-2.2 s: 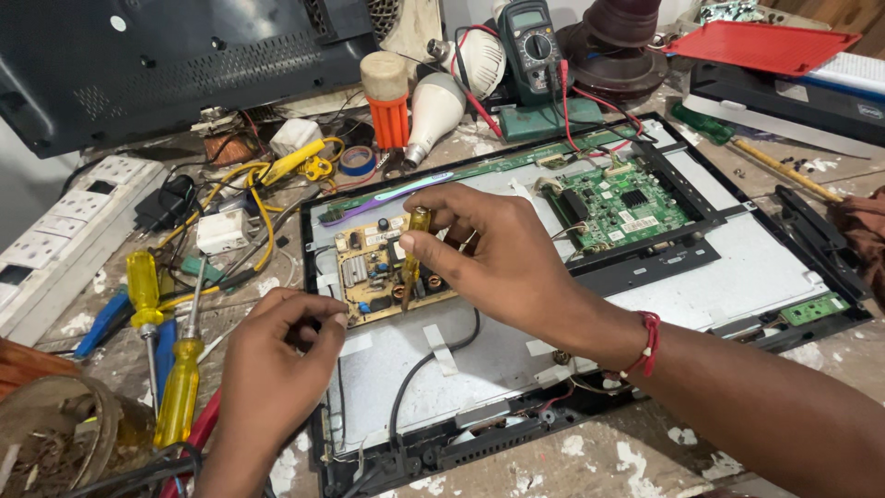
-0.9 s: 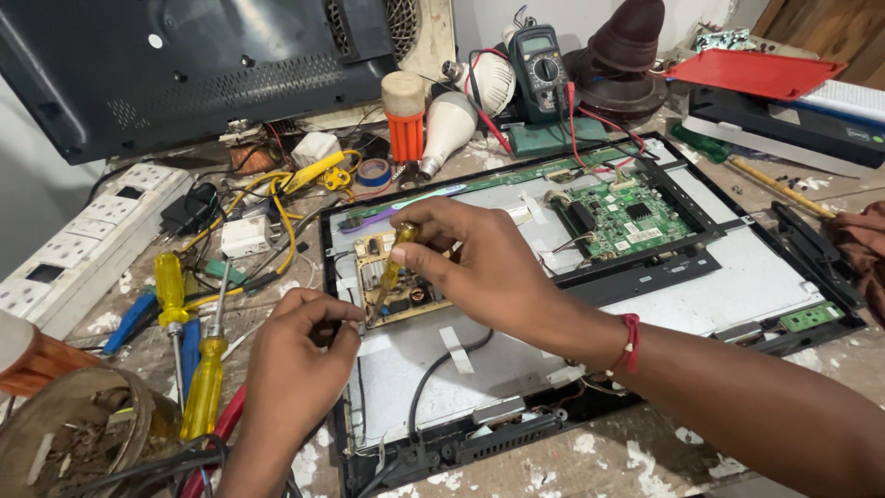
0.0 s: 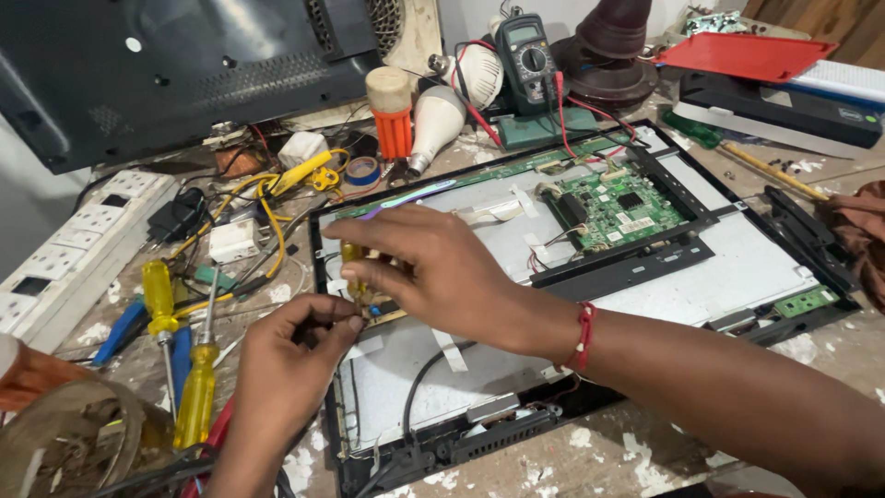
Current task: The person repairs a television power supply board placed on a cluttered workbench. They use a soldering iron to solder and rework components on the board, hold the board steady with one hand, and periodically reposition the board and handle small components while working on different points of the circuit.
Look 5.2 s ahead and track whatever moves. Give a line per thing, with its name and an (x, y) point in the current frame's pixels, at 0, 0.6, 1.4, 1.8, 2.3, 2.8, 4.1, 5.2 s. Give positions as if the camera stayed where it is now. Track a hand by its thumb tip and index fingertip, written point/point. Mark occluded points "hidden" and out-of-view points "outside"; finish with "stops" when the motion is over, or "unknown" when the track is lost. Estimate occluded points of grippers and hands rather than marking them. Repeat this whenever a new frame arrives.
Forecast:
small yellow-handled screwdriver: (354, 274) (334, 276) (320, 280) (318, 281) (323, 276) (334, 288) (349, 280) (347, 276)
left hand: (355, 324)/(356, 318) (350, 327)/(349, 323) (350, 323)/(348, 322) (353, 323)/(350, 322) (323, 305)/(314, 275) (339, 273)/(332, 258) (346, 257)/(334, 229) (327, 257)/(332, 228)
right hand: (349, 274)/(328, 228) (328, 295)/(314, 248) (316, 293)/(298, 255) (307, 298)/(315, 257) (315, 294)/(314, 255) (369, 294)/(361, 251) (462, 232)/(469, 223) (462, 232)/(469, 223)

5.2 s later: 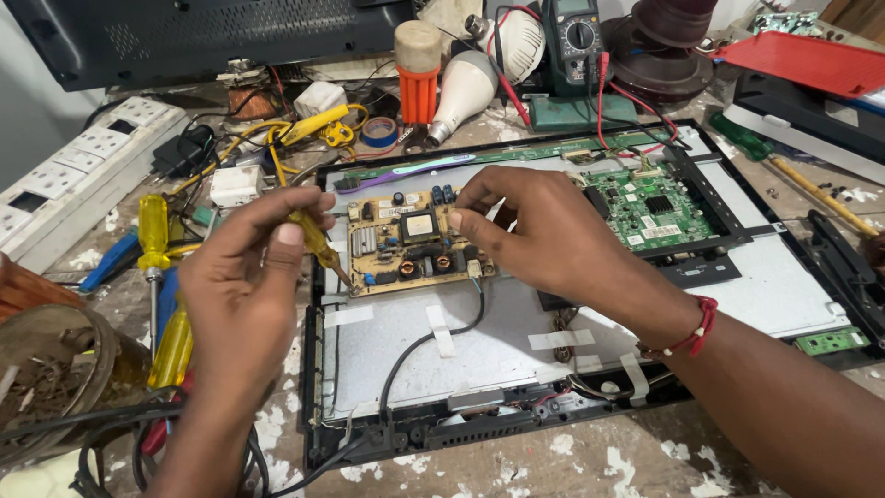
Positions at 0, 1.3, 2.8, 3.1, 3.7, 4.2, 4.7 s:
left hand: (302, 225)/(311, 195) (292, 229)/(301, 206) (311, 223)/(297, 200) (311, 227)/(309, 201) (305, 231)/(305, 205) (321, 235)/(302, 196) (322, 242)/(312, 204)

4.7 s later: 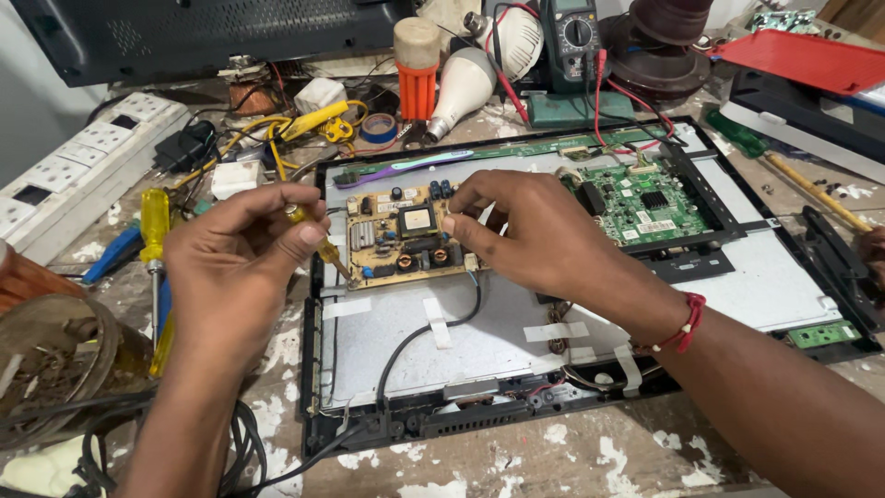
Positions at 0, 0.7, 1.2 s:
small yellow-handled screwdriver: (322, 245) (320, 248) (299, 241)
left hand: (320, 232)/(311, 194) (309, 236)/(306, 191) (268, 209)/(241, 201)

